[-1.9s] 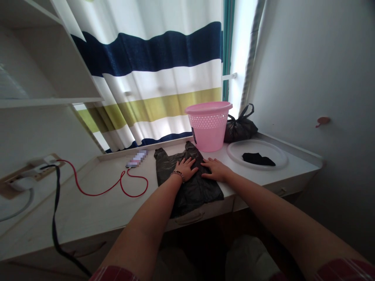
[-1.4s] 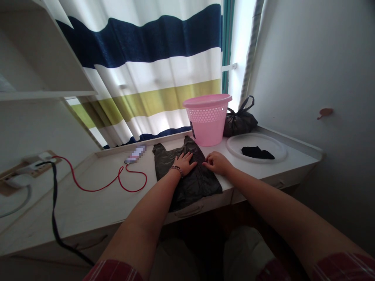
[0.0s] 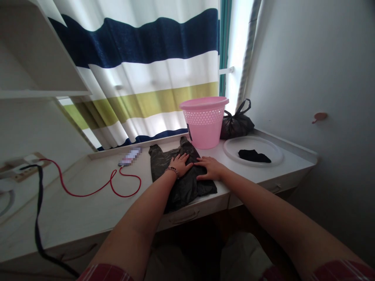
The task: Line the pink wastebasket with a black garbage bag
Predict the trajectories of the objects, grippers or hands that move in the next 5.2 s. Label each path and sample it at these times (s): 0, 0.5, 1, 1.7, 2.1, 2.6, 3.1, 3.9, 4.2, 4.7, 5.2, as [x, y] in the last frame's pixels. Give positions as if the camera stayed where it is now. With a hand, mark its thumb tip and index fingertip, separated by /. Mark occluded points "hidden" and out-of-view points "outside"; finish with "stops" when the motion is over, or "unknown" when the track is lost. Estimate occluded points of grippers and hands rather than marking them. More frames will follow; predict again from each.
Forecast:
right hand: [198, 180]/[194, 164] [198, 173]/[196, 165] [197, 174]/[197, 165] [199, 175]/[199, 167] [198, 176]/[198, 166] [199, 175]/[198, 166] [199, 175]/[198, 166] [199, 175]/[198, 166] [199, 175]/[198, 165] [198, 174]/[198, 165] [191, 164]/[190, 153]

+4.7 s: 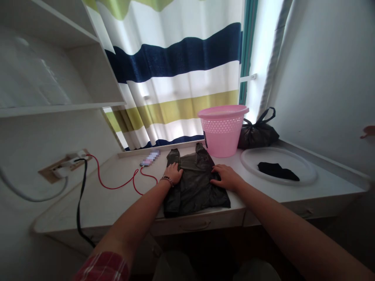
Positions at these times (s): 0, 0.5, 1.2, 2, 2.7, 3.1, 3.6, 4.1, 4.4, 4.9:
right hand: [212, 182]/[212, 173] [205, 172]/[205, 160] [204, 171]/[204, 161] [205, 170]/[206, 161] stops

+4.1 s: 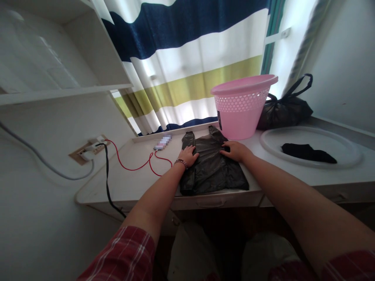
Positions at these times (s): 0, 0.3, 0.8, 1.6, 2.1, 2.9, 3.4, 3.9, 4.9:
left hand: [199, 154]/[195, 147] [199, 154]/[195, 147] [199, 154]/[196, 147] [197, 153]/[196, 148] [196, 152]/[192, 149] [201, 155]/[196, 148] [201, 154]/[194, 146] [192, 154]/[192, 145] [185, 148]/[187, 144]

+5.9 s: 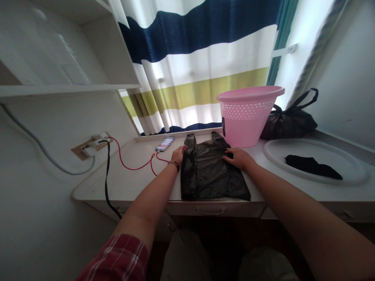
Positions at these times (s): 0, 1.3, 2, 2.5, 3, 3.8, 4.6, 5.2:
flat black garbage bag: [212, 169] [213, 170] [215, 171] [214, 169] [210, 170] [212, 169] [203, 164] [205, 164]
left hand: [187, 147]/[188, 145] [199, 159]/[197, 151] [205, 206]/[202, 180] [193, 193]/[194, 192] [177, 184]/[179, 182] [192, 181]/[192, 183] [181, 168]/[173, 170] [196, 162]/[192, 153]

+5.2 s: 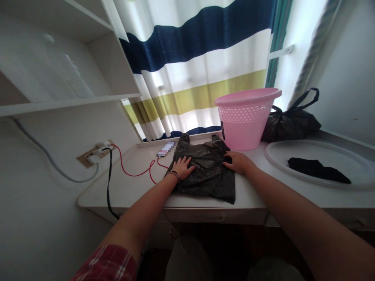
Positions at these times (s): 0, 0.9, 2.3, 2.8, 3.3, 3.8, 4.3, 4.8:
flat black garbage bag: [204, 169] [199, 183] [197, 182] [205, 183] [205, 182] [203, 184] stops
left hand: [195, 167]/[191, 158] [188, 192]/[183, 175] [184, 195]/[180, 177] [187, 197]/[183, 179] [195, 198]/[188, 181] [185, 197]/[177, 180] [182, 203]/[174, 185] [196, 174]/[188, 164]
right hand: [224, 164]/[224, 156] [180, 172]/[178, 164] [188, 164]/[194, 152] [229, 191]/[240, 174] [206, 197]/[220, 180] [226, 193]/[239, 178] [230, 200]/[240, 182] [210, 176]/[220, 162]

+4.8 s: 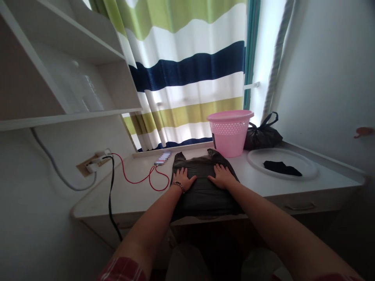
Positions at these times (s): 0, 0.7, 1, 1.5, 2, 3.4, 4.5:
flat black garbage bag: [204, 186] [205, 195] [210, 206] [206, 196] [207, 203] [215, 194] [215, 194]
left hand: [196, 175]/[188, 168] [192, 185]/[182, 175] [197, 178]/[188, 169] [195, 176]/[186, 168] unknown
right hand: [208, 176]/[214, 165] [219, 181]/[226, 169] [218, 175]/[226, 167] [213, 175]/[221, 164] [218, 175]/[227, 164] [236, 155]/[238, 149] [239, 150]/[240, 148]

